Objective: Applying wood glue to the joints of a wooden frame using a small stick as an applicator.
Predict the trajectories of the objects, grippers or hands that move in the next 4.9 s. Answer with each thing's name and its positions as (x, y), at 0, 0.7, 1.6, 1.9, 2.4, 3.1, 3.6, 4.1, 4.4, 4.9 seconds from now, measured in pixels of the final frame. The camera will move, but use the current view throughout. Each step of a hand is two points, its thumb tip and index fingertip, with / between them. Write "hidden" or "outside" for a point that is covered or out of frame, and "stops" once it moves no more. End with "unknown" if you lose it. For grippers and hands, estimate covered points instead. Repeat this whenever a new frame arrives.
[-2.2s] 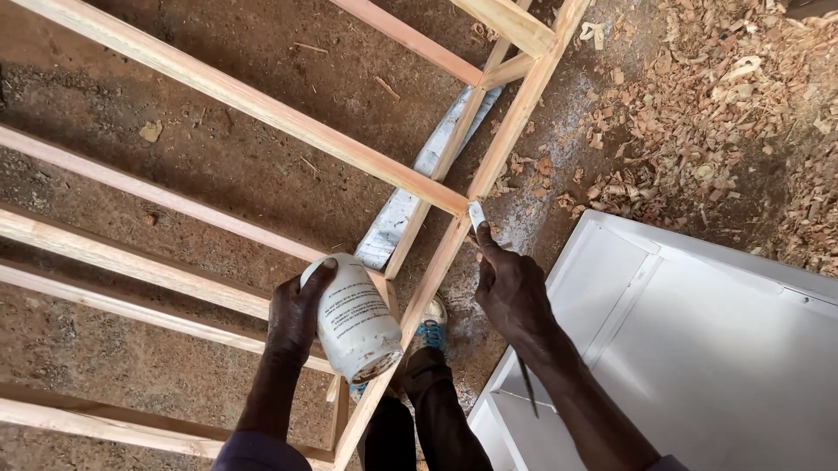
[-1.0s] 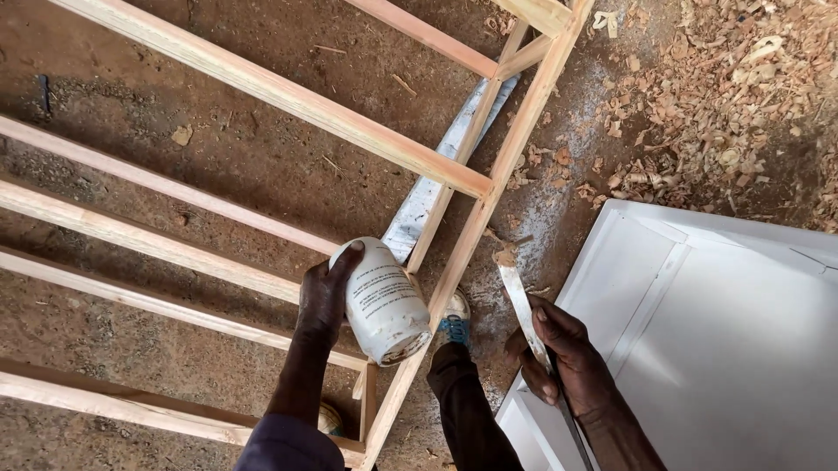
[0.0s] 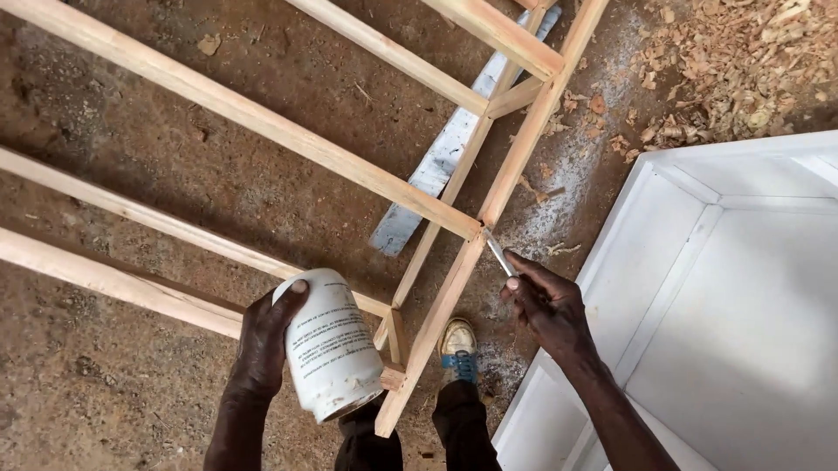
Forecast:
white plastic glue jar: (329, 344) (329, 347) (332, 340) (333, 335) (334, 334) (338, 332) (339, 333) (339, 333) (339, 329) (336, 324)
thin flat applicator stick: (501, 258) (505, 259) (504, 271) (498, 242) (514, 256) (518, 244) (506, 235) (505, 233) (510, 238) (529, 231)
left hand: (305, 292)/(315, 311) (303, 281)/(314, 314) (304, 277)/(313, 312) (306, 276)/(313, 311) (307, 277)/(312, 313) (309, 275)/(314, 312) (311, 277)/(312, 314) (311, 277)/(313, 315) stops
right hand: (513, 287)/(508, 257) (517, 281)/(511, 261) (530, 297)/(510, 271) (529, 279)/(508, 251) (542, 288)/(517, 259) (528, 254)/(517, 235) (527, 264)/(514, 240) (538, 264)/(515, 236) (536, 268)/(516, 246) (543, 273)/(529, 250)

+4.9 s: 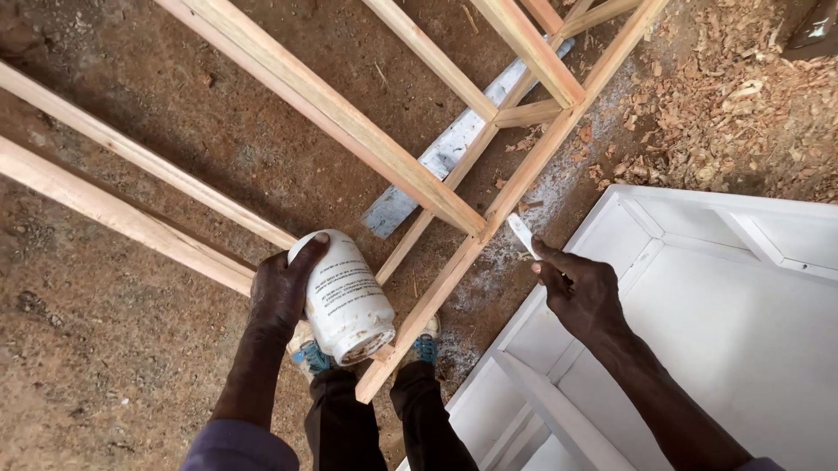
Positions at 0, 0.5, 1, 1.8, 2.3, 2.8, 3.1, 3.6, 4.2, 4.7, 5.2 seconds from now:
thin flat applicator stick: (525, 235) (518, 245) (497, 224) (494, 193) (491, 217) (489, 205) (489, 218) (570, 122) (602, 112) (572, 91) (512, 240)
right hand: (532, 274)/(522, 253) (538, 273)/(521, 252) (535, 227)/(514, 224) (526, 177)/(515, 190) (525, 228)/(528, 236) (525, 197)/(521, 205) (520, 211)/(515, 217) (518, 196)/(517, 199) (525, 185)/(511, 187) (509, 186)/(508, 188) (543, 253)/(519, 232)

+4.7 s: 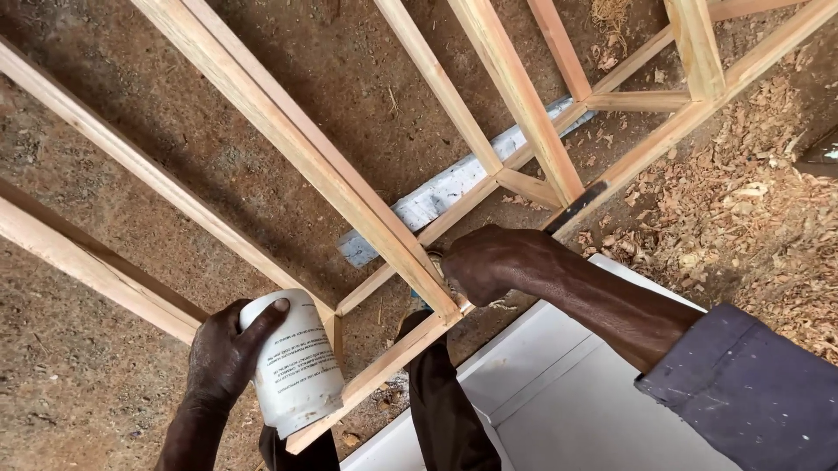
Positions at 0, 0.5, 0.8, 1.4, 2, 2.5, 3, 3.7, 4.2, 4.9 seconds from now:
thin flat applicator stick: (574, 209) (477, 324) (466, 323) (479, 332) (463, 340) (444, 350) (460, 328) (472, 327) (470, 265) (439, 248)
right hand: (485, 281)/(483, 286) (502, 347)/(485, 318) (478, 348)/(472, 324) (487, 365)/(484, 336) (464, 370)/(468, 345) (444, 375)/(447, 350) (444, 354)/(456, 332) (467, 351)/(467, 326) (464, 293)/(474, 281) (455, 271)/(463, 270)

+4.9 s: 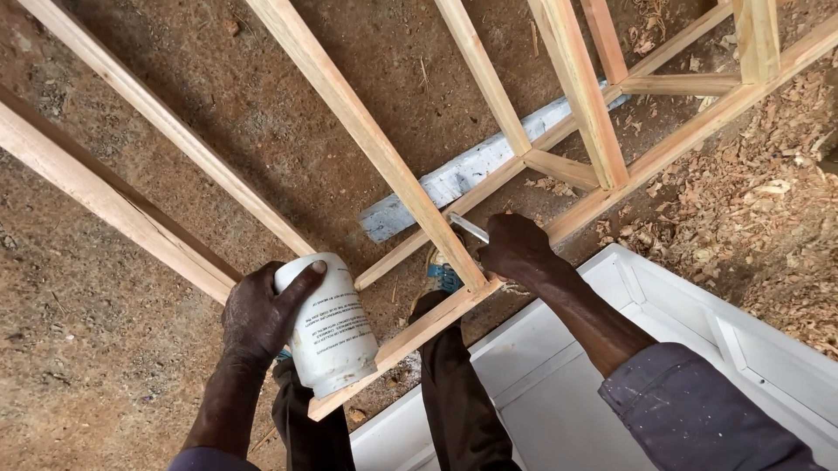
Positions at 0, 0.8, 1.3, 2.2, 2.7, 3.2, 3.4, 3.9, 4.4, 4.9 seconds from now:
thin flat applicator stick: (471, 229) (523, 274) (524, 267) (483, 324) (497, 311) (397, 423) (442, 425) (499, 312) (500, 298) (497, 291)
left hand: (325, 264)/(302, 282) (325, 261)/(303, 281) (332, 265)/(309, 282) (320, 269)/(305, 293) (319, 268)/(301, 298) (312, 273)/(293, 301) (309, 270)/(291, 299) (316, 269)/(304, 299) stops
right hand: (488, 253)/(494, 253) (502, 273)/(507, 261) (514, 279)/(513, 242) (474, 337)/(482, 292) (486, 316)/(514, 282) (384, 434)/(397, 398) (419, 425)/(416, 406) (496, 321)/(510, 293) (507, 311)/(498, 328) (512, 302)/(509, 334)

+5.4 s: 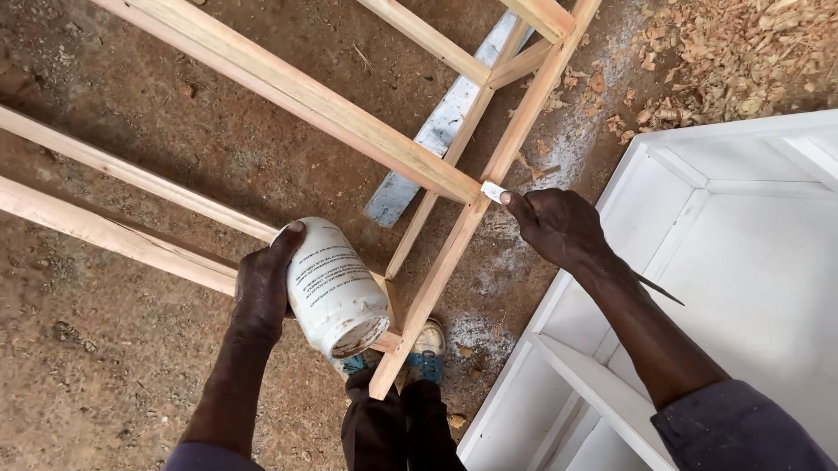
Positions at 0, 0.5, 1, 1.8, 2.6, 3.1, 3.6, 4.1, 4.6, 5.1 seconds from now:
thin flat applicator stick: (496, 194) (500, 198) (494, 195) (494, 206) (490, 220) (429, 352) (412, 346) (405, 339) (413, 366) (415, 356)
right hand: (510, 192)/(531, 234) (514, 193)/(539, 236) (508, 193)/(523, 235) (505, 210)/(509, 259) (497, 226)/(482, 273) (439, 354)/(439, 403) (425, 347)/(434, 373) (419, 347)/(431, 389) (418, 371)/(445, 412) (428, 362)/(439, 395)

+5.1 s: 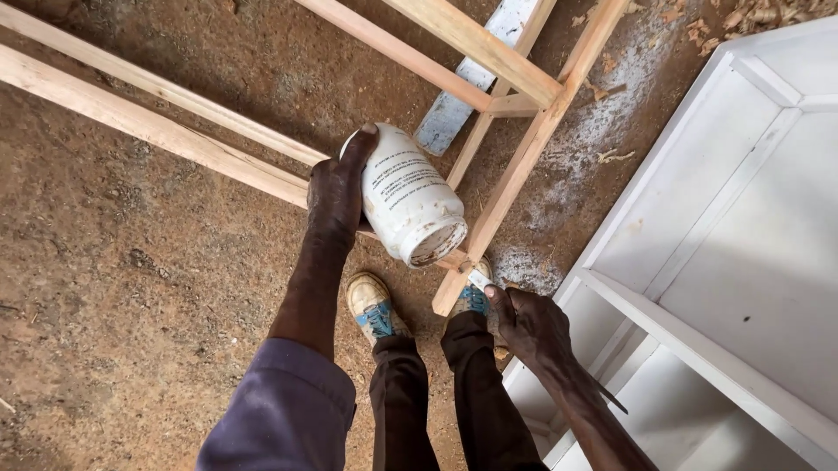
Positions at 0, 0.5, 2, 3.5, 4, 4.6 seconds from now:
white plastic glue jar: (406, 196) (403, 197) (405, 193) (372, 212) (51, 160) outside
thin flat applicator stick: (481, 280) (473, 267) (467, 271) hidden hidden outside
left hand: (389, 126)/(387, 180) (389, 125)/(389, 180) (379, 126)/(382, 176) (355, 155)/(373, 189) unknown
right hand: (496, 285)/(505, 317) (476, 278)/(457, 325) (471, 286)/(455, 334) unknown

